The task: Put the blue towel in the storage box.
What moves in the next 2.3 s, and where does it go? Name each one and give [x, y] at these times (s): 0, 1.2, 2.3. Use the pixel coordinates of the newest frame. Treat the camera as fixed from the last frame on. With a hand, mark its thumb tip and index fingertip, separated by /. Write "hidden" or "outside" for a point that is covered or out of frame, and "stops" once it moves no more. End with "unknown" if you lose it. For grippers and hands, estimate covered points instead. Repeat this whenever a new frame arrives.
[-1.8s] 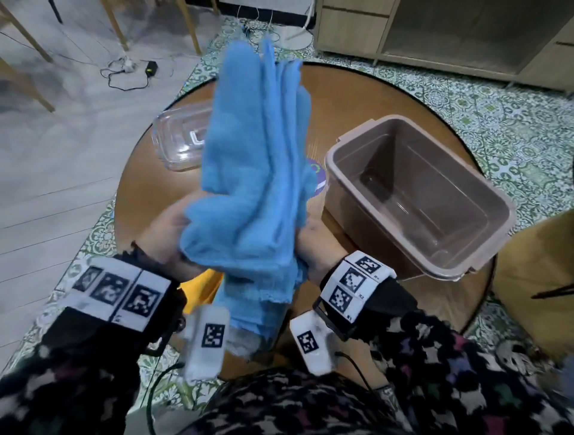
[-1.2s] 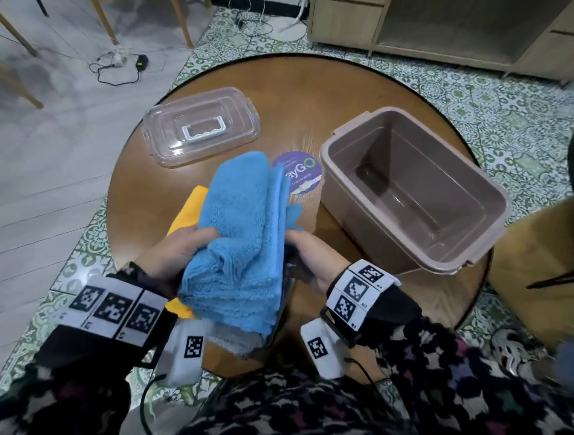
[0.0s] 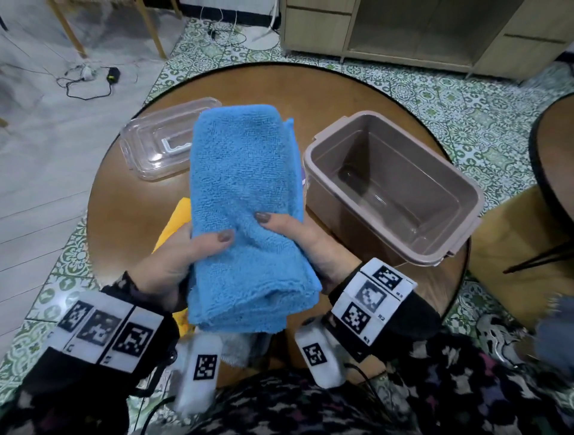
folded blue towels: [248, 215] [421, 209] [394, 226]
brown plastic storage box: [392, 188] [392, 188] [355, 215]
left hand: [232, 229]/[265, 214] [493, 220]/[445, 192] [384, 227]/[420, 193]
right hand: [256, 225]/[244, 203] [416, 190]/[397, 162] [438, 252]/[426, 246]

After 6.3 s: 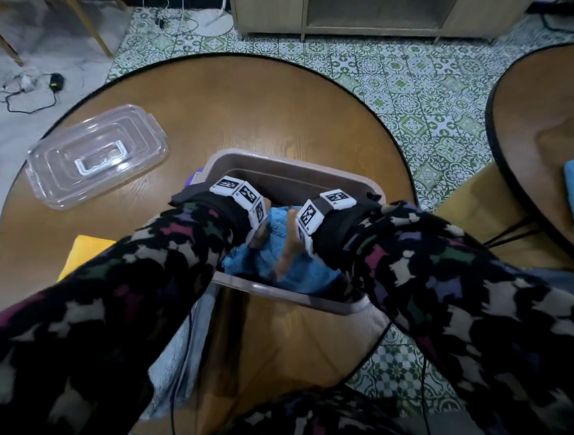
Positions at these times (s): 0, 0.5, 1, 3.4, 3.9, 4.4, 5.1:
folded blue towels: hidden [285, 250] [294, 247] [307, 249] [300, 269] [301, 272] [305, 259]
brown plastic storage box: [287, 229] [287, 229] [287, 229] [282, 234] [279, 229] stops

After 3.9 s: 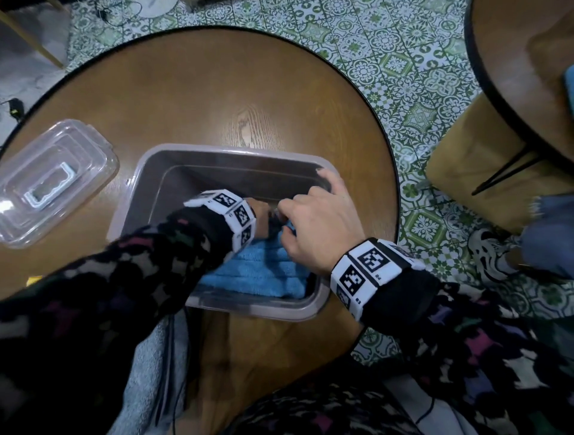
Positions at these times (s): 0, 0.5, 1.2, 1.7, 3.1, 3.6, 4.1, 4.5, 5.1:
folded blue towels: [260, 267] [263, 270] [266, 255] [268, 271] [262, 273] [265, 274] [268, 275] [235, 247] [235, 247]
brown plastic storage box: [229, 229] [226, 232] [228, 230] [225, 231] [218, 234] [217, 234] [218, 233] [238, 219] [235, 217]
left hand: [270, 220]/[266, 226] [275, 236]/[278, 230] [257, 247]/[276, 207] [243, 277]/[265, 239] [271, 225]/[267, 220] unknown
right hand: [287, 226]/[293, 228] [286, 226]/[291, 222] [287, 222]/[288, 218] [281, 221]/[284, 220] [283, 229]/[286, 225] [281, 227]/[284, 222] [283, 224]/[284, 219] [276, 211]/[278, 208] [282, 210]/[281, 214]

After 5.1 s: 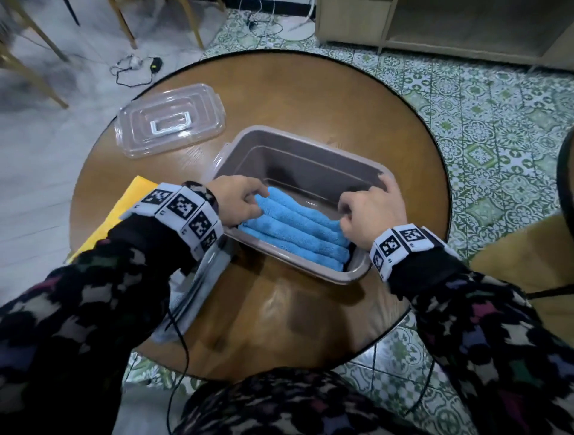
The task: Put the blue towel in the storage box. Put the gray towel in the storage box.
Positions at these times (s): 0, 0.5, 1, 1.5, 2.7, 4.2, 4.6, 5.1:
folded gray towels: [196, 291] [196, 291] [161, 274] [187, 273] [200, 283] [196, 296] [201, 300] [200, 299]
brown plastic storage box: [300, 202] [334, 200] stops
left hand: [262, 209]/[268, 195] [195, 206]/[207, 196] [148, 252]/[157, 229] [168, 286]/[178, 254] [189, 304]/[193, 254] [167, 297]/[185, 273] [178, 286]/[192, 274] [175, 275]/[183, 282]
right hand: [343, 209]/[340, 213] [239, 225]/[235, 221] [189, 281]/[217, 267] [190, 281]/[214, 281] [212, 297]/[218, 295] [214, 300]/[218, 301] [213, 302]/[215, 300] [203, 301]/[207, 298]

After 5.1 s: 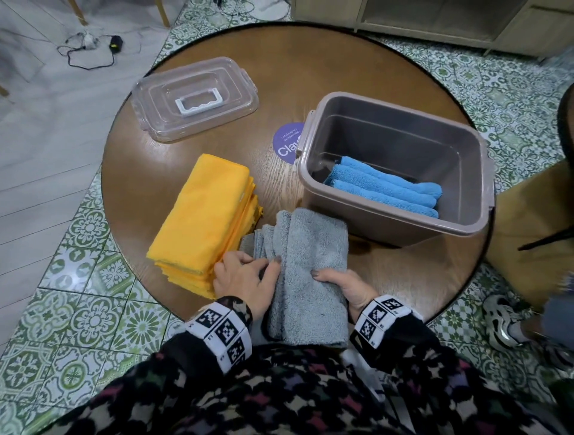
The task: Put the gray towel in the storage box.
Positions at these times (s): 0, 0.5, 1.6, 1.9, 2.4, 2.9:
folded gray towels: [305, 276] [308, 275] [374, 210] [370, 177] [434, 173] [424, 174]
left hand: [275, 256]/[272, 264] [296, 256]/[286, 260] [353, 183]/[395, 180] [359, 172]/[390, 136] [424, 164]/[413, 135] [405, 166]/[398, 148]
right hand: [307, 278]/[307, 275] [315, 276]/[305, 265] [421, 167]/[375, 180] [423, 161]/[376, 182] [530, 125]/[400, 138] [444, 164]/[436, 166]

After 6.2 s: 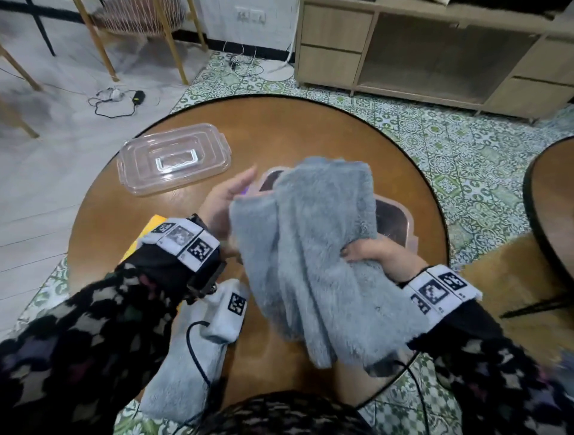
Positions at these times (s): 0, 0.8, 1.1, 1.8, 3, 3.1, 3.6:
folded gray towels: [323, 260] [338, 239] [381, 219] [343, 233] [377, 151] [358, 142] [359, 214]
brown plastic storage box: [390, 224] [390, 224] [390, 224] [390, 224] [390, 224] [390, 224] [315, 251]
left hand: [277, 171]/[292, 201] [277, 227]/[288, 209] [263, 186]/[269, 165] [306, 221]/[319, 207] [375, 184]/[358, 156] [353, 170]/[343, 135] [333, 211]/[362, 191]
right hand: [319, 264]/[317, 242] [356, 241]/[346, 211] [381, 232]/[384, 195] [358, 232]/[341, 218] [367, 185]/[365, 172] [355, 193]/[359, 187] [304, 310]/[312, 267]

